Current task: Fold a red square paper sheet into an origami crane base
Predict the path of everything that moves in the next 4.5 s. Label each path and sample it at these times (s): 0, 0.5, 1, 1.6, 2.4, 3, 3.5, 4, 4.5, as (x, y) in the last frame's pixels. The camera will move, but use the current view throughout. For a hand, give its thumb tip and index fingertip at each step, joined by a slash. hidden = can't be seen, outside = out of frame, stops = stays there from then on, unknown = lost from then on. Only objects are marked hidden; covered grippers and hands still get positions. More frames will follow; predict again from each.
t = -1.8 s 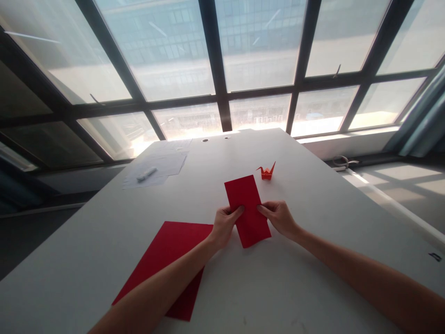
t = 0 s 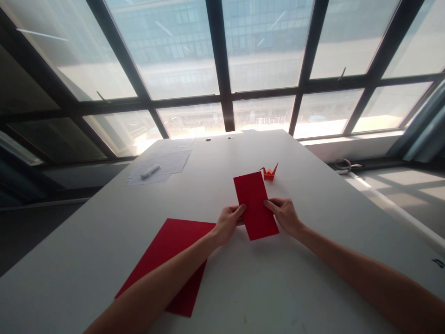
creased red square origami paper: (256, 206) (260, 200) (263, 195) (265, 194) (251, 224) (256, 234) stops
left hand: (245, 203)/(253, 207) (251, 209)/(257, 212) (256, 214)/(259, 215) (257, 216)/(260, 219) (241, 201)/(245, 201) (249, 208)/(252, 208) (250, 208)/(253, 208) (250, 208)/(254, 207) (238, 198)/(247, 205)
right hand: (264, 201)/(259, 202) (268, 196)/(264, 198) (272, 193)/(268, 194) (274, 192)/(271, 193) (260, 207)/(255, 215) (261, 203)/(258, 205) stops

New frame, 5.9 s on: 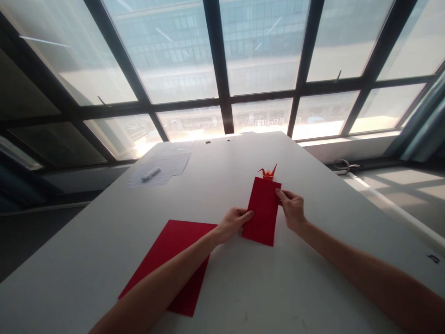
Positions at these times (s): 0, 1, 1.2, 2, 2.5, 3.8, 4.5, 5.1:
creased red square origami paper: (262, 212) (270, 202) (271, 202) (254, 214) (257, 216) (261, 201) (268, 217) (265, 223)
left hand: (255, 212)/(261, 216) (258, 216)/(263, 218) (258, 217)/(263, 220) (247, 206)/(246, 196) (259, 216)/(251, 194) (247, 210)/(246, 190) (231, 207)/(247, 204) (257, 228)/(266, 222)
right hand: (276, 190)/(274, 192) (286, 185)/(285, 187) (286, 185)/(285, 187) (261, 204)/(257, 203) (264, 200)/(264, 211) (262, 206)/(265, 211) (286, 217)/(273, 216) (278, 215)/(268, 208)

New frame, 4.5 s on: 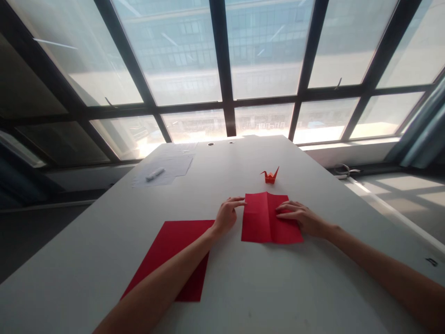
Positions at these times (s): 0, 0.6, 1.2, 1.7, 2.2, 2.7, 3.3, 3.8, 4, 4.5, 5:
creased red square origami paper: (270, 218) (267, 224) (266, 226) (263, 226) (263, 226) (263, 228) (262, 231) (262, 231) (262, 230) (261, 229) (260, 226)
left hand: (234, 207)/(249, 205) (260, 228)/(268, 222) (256, 226)/(262, 212) (257, 226)/(263, 210) (257, 222)/(261, 216) (253, 219)/(260, 220) (254, 226)/(262, 214) (256, 231)/(265, 215) (256, 231)/(264, 215) (254, 222)/(256, 220) (262, 230)/(258, 222)
right hand: (287, 218)/(275, 217) (280, 215)/(271, 209) (275, 219)/(269, 208) (274, 229)/(266, 210) (273, 230)/(264, 214) (276, 217)/(272, 210) (267, 235)/(264, 220) (270, 236)/(262, 217) (269, 234)/(261, 217) (269, 235)/(263, 223) (269, 231)/(268, 225)

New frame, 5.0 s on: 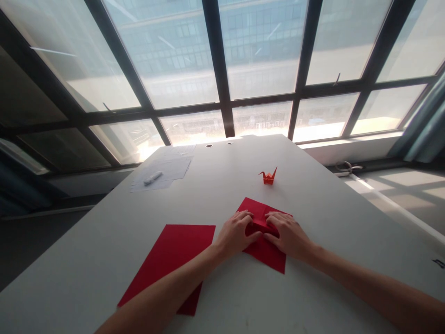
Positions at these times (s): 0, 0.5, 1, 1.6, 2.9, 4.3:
creased red square origami paper: (259, 229) (259, 230) (259, 229) (259, 230) (261, 226) (260, 219)
left hand: (260, 233)/(256, 225) (257, 239)/(256, 228) (259, 235)/(257, 227) (255, 233)/(255, 231) (251, 224)/(254, 209) (263, 245)/(267, 228)
right hand: (267, 234)/(267, 228) (268, 232)/(268, 229) (267, 234)/(269, 230) (266, 239)/(263, 226) (272, 225)/(268, 224) (272, 232)/(263, 218)

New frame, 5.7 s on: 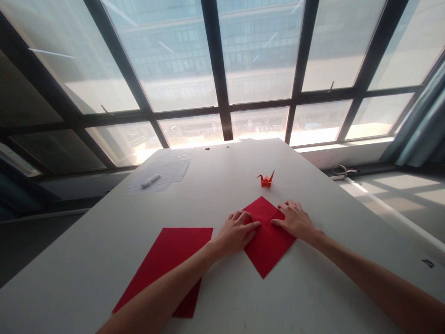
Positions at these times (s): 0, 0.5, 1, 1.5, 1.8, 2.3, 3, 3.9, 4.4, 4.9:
creased red square origami paper: (263, 230) (266, 227) (266, 221) (266, 215) (252, 242) (263, 248) (265, 232) (254, 228) (246, 224) (244, 217)
left hand: (254, 232)/(263, 224) (245, 221)/(247, 206) (241, 210)/(242, 210) (228, 199)/(241, 212) (238, 211)/(247, 218) (227, 198)/(248, 215) (241, 211)/(245, 210) (226, 199)/(242, 213) (248, 215)/(249, 209) (245, 210)/(244, 205)
right hand: (273, 219)/(278, 209) (275, 219)/(276, 216) (281, 209)/(276, 204) (290, 206)/(285, 207) (273, 217)/(271, 220) (273, 218)/(268, 218) (274, 199)/(270, 200) (278, 205)/(273, 209) (262, 190)/(255, 198) (257, 211)/(258, 220)

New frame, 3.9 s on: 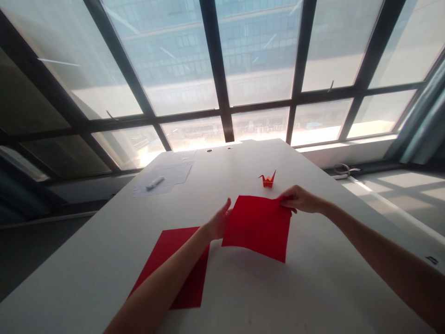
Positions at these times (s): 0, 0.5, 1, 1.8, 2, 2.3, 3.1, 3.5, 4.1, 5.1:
creased red square origami paper: (257, 226) (250, 223) (248, 216) (249, 221) (249, 221) (248, 220) (249, 221) (249, 221) (250, 225) (251, 232)
left hand: (230, 199)/(245, 213) (251, 214)/(252, 208) (248, 209)/(247, 204) (247, 210)/(246, 206) (247, 209)/(246, 205) (247, 209)/(246, 205) (248, 209)/(246, 205) (248, 210)/(246, 206) (237, 202)/(240, 202) (224, 197)/(227, 197)
right hand: (280, 204)/(275, 208) (264, 190)/(257, 197) (260, 210)/(261, 219) (263, 211)/(262, 219) (263, 209)/(261, 219) (264, 211)/(261, 218) (264, 211)/(263, 219) (264, 209)/(262, 218) (264, 212)/(264, 224) (264, 215)/(267, 227)

